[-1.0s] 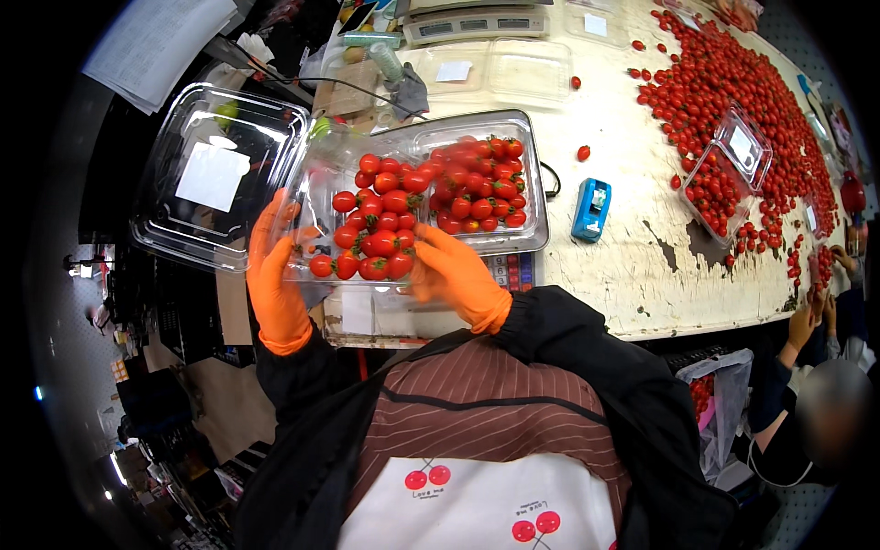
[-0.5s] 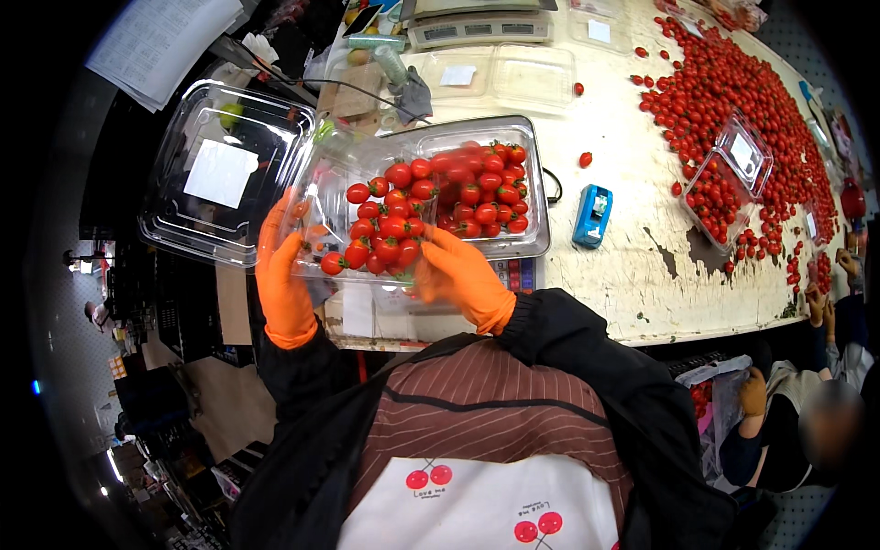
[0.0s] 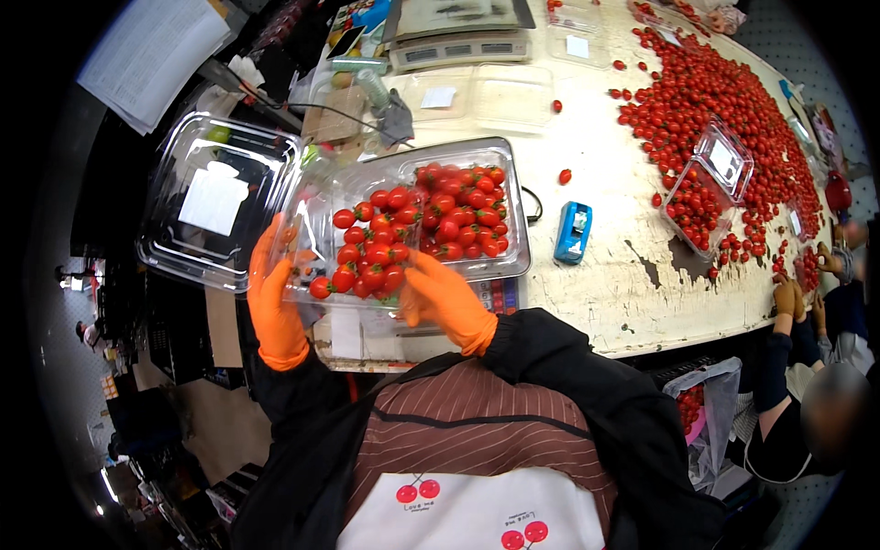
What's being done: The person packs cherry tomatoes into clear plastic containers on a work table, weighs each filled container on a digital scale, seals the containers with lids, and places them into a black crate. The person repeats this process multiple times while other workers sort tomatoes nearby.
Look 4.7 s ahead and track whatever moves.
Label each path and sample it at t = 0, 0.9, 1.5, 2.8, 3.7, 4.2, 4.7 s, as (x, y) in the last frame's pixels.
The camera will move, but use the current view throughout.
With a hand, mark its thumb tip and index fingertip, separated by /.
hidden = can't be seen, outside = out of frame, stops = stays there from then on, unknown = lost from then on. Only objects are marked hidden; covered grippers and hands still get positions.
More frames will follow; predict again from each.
large clear clamshell container: (293, 217) (290, 217) (284, 209) (298, 204) (289, 201) (331, 183) (301, 185)
batch of red cherry tomatoes: (375, 243) (378, 241) (372, 240) (378, 236) (384, 241) (427, 229) (402, 221)
left hand: (280, 262)/(277, 222) (280, 260)/(278, 223) (284, 239)/(285, 205) (274, 245)/(276, 209) (279, 249)/(279, 217) (321, 218)/(324, 189) (294, 224)/(290, 185)
right hand: (412, 270)/(398, 254) (412, 275)/(399, 256) (404, 225)/(390, 204) (409, 280)/(396, 268) (401, 278)/(386, 281) (449, 259)/(431, 265) (422, 255)/(407, 273)

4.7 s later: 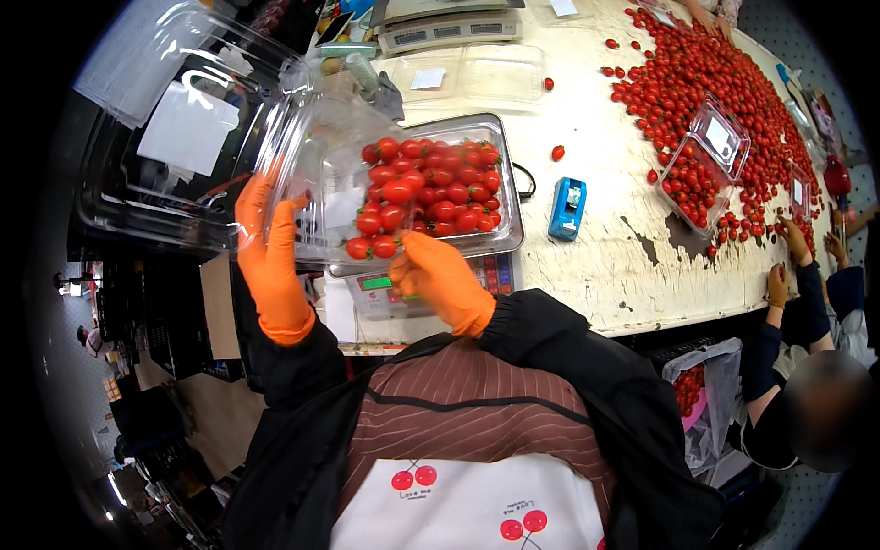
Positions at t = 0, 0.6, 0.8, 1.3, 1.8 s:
large clear clamshell container: (286, 165) (288, 167) (285, 171) (279, 177) (304, 142)
batch of red cherry tomatoes: (389, 197) (388, 203) (383, 208) (373, 223) (389, 220)
left hand: (279, 203)/(275, 165) (279, 208)/(275, 174) (276, 215)/(273, 178) (288, 222)/(279, 184) (361, 188)/(333, 144)

